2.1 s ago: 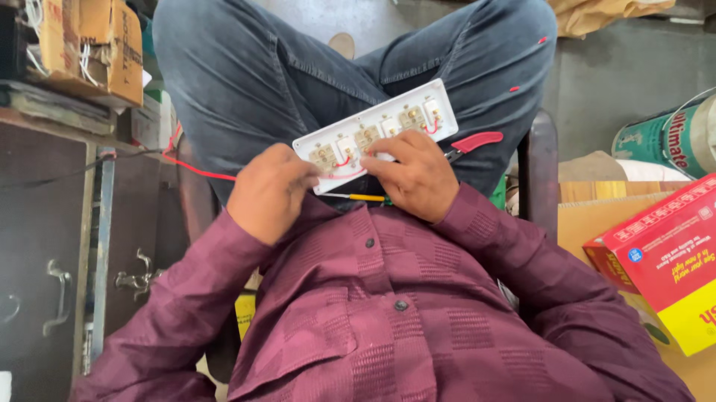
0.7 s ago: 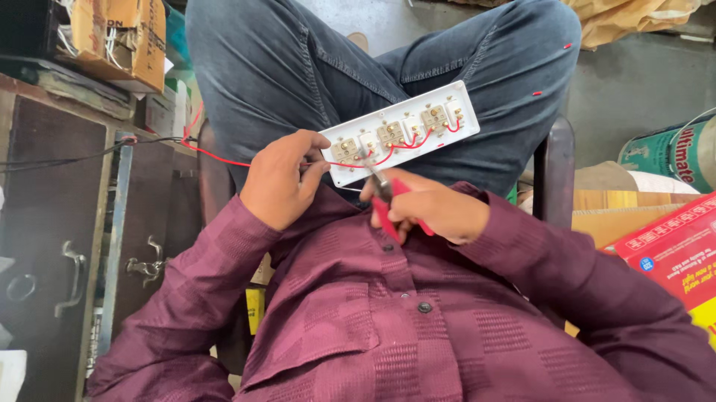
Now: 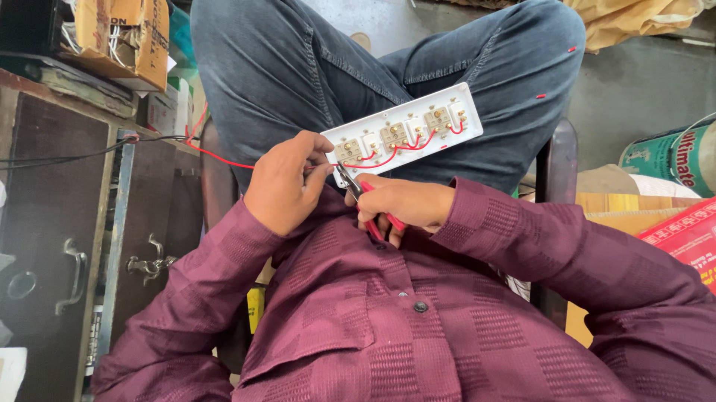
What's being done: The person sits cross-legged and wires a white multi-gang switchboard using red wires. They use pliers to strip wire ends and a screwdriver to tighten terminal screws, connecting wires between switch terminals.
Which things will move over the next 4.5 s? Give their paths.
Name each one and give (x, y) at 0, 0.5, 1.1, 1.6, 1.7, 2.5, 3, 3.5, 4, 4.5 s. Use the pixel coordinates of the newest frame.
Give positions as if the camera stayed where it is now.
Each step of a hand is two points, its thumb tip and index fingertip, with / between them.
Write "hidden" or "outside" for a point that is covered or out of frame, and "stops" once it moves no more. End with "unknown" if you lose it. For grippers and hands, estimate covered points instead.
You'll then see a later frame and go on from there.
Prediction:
red-handled wire stripper pliers: (365, 201) (372, 198) (384, 197) (433, 192) (432, 194) (421, 189) (407, 185) (455, 160) (458, 156) (449, 174)
long red wire: (235, 164) (242, 165) (232, 165) (238, 187) (239, 188) (233, 172) (228, 169) (230, 151) (231, 153) (227, 164)
left hand: (330, 168)/(325, 148) (336, 165)/(332, 147) (322, 156)/(321, 138) (375, 180)/(383, 170) (382, 184)/(388, 174) (379, 183)/(386, 176) (402, 179)/(359, 179) (363, 154)/(360, 145) (361, 132)/(351, 130) (362, 127)/(360, 124)
right hand: (362, 213)/(351, 207) (371, 212)/(357, 204) (393, 220)/(366, 206) (435, 214)/(423, 162) (432, 218)/(420, 165) (422, 206)/(415, 165) (410, 210)/(402, 171) (444, 191)/(440, 131) (450, 183)/(454, 126) (453, 198)/(447, 147)

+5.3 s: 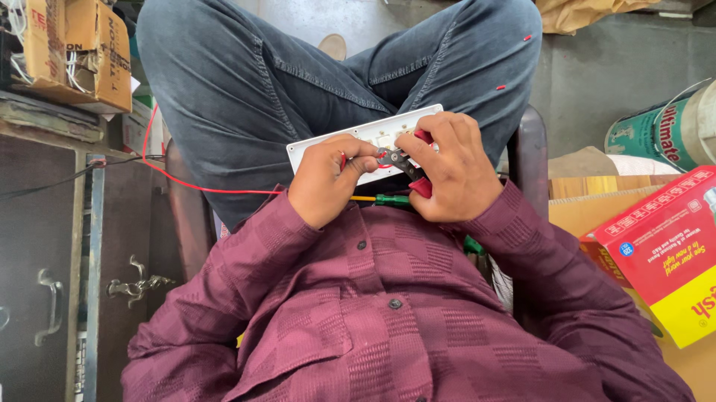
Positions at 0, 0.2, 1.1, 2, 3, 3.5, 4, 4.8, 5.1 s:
red-handled wire stripper pliers: (409, 168) (410, 167) (412, 194) (400, 229) stops
long red wire: (218, 191) (219, 192) (228, 195) (246, 216) (205, 224) (194, 213) (214, 208) (213, 202) (214, 201)
left hand: (373, 162)/(377, 156) (369, 160)/(373, 156) (406, 183)/(370, 181) (388, 202)/(394, 162) (335, 184)/(338, 174) (347, 182)/(347, 176) (349, 174)/(346, 167) (347, 177)/(334, 156) (341, 169)/(341, 168)
right hand: (418, 185)/(401, 141) (419, 186)/(401, 142) (414, 221)/(407, 179) (400, 204)/(391, 195) (354, 182)/(359, 175) (363, 184)/(360, 178) (366, 170)/(366, 162) (363, 167)/(362, 158) (359, 171)/(357, 164)

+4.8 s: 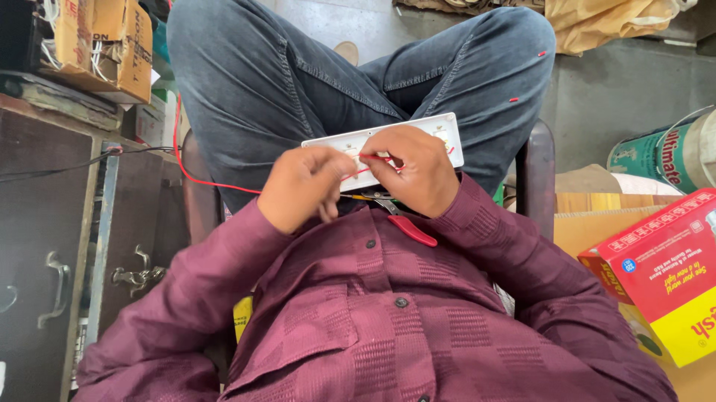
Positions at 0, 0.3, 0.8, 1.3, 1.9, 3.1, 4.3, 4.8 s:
long red wire: (222, 185) (222, 184) (220, 183) (205, 178) (209, 179) (202, 171) (206, 171) (211, 168)
left hand: (352, 171)/(341, 149) (348, 162)/(347, 162) (336, 162)/(341, 156) (324, 169)/(312, 167) (319, 178)/(320, 170) (315, 173)/(307, 168) (312, 172)/(314, 165) (322, 187)/(316, 133)
right hand: (369, 162)/(368, 152) (365, 165)/(364, 157) (360, 162)/(360, 154) (340, 180)/(347, 177) (336, 182)/(345, 178) (330, 180)/(333, 171) (327, 178)/(336, 172) (425, 192)/(426, 176)

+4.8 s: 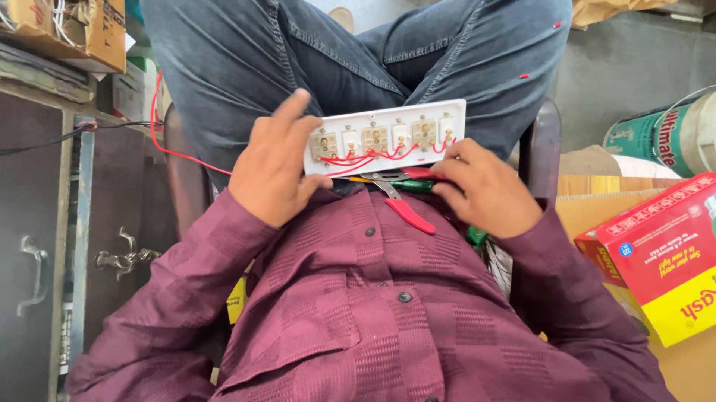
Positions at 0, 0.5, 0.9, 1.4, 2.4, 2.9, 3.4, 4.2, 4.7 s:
white switchboard: (384, 138) (325, 102) (331, 113) (331, 115) (327, 108) (332, 112) stops
green and yellow screwdriver: (383, 182) (383, 182) (383, 182) (397, 188) (331, 143) (332, 148) (326, 145) (353, 124) (354, 125)
long red wire: (204, 163) (188, 164) (191, 169) (192, 170) (171, 170) (178, 174) (176, 169) (179, 168) (182, 168)
left hand: (326, 183)/(320, 124) (304, 151)/(274, 84) (309, 151)/(280, 84) (313, 154)/(286, 97) (295, 129)/(297, 114) (299, 134)/(300, 120) (297, 128)/(298, 115) (304, 132)/(309, 100) (304, 133)/(311, 102)
right hand: (436, 189)/(437, 171) (414, 189)/(400, 170) (420, 191)/(415, 167) (416, 201)/(411, 179) (383, 155)/(369, 136) (385, 161)/(365, 140) (353, 159)/(375, 140) (409, 137)/(380, 116) (400, 136)/(376, 117)

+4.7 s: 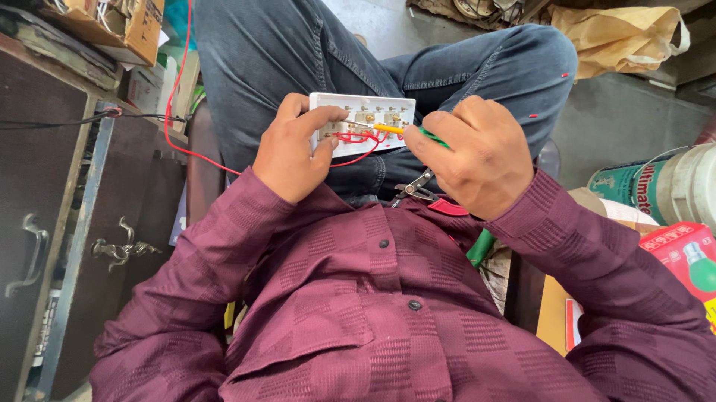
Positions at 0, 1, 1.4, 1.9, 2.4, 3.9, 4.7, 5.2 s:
white switchboard: (360, 124) (371, 106) (405, 144) (403, 144) (401, 146) (390, 152) (397, 142) (397, 142)
green and yellow screwdriver: (403, 132) (455, 87) (480, 134) (450, 138) (447, 139) (485, 143) (496, 176) (409, 210)
long red wire: (207, 160) (207, 147) (229, 159) stops
left hand: (328, 141)/(340, 113) (318, 132)/(319, 90) (357, 158)/(352, 120) (389, 147)/(399, 140) (388, 145)/(399, 141) (428, 149)/(441, 144) (407, 122)/(416, 97) (345, 198)/(347, 182)
right hand: (427, 152)/(408, 132) (458, 105)/(466, 93) (490, 146)/(494, 130) (478, 155)/(466, 143) (479, 157)/(463, 144) (519, 158)/(499, 148) (504, 189)/(505, 171) (425, 224)/(426, 215)

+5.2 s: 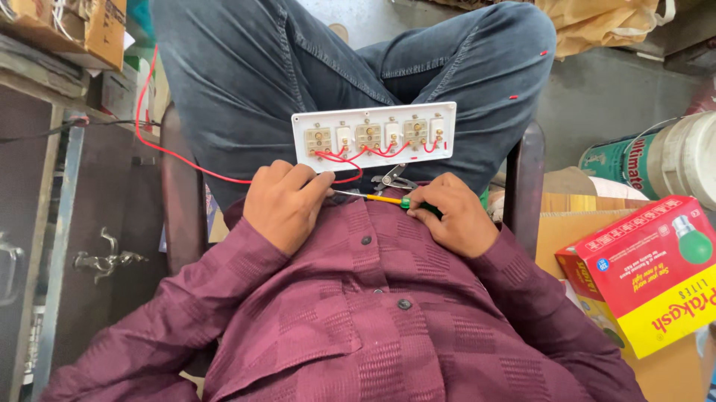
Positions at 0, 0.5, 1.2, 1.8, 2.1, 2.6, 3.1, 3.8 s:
long red wire: (204, 170) (209, 175) (159, 112) (246, 129) (238, 125) (238, 139) stops
left hand: (329, 196)/(330, 179) (305, 181)/(306, 160) (238, 167)/(243, 149) (207, 138)/(224, 123) (208, 138)/(213, 144) (212, 135)/(210, 134) (199, 137)/(208, 132) (204, 141)/(213, 131)
right hand: (415, 215)/(415, 207) (410, 209)/(409, 201) (378, 156)/(353, 146) (398, 102)/(372, 91) (353, 135)/(346, 128) (353, 137)/(347, 131) (353, 140)/(356, 137) (354, 141)/(357, 135)

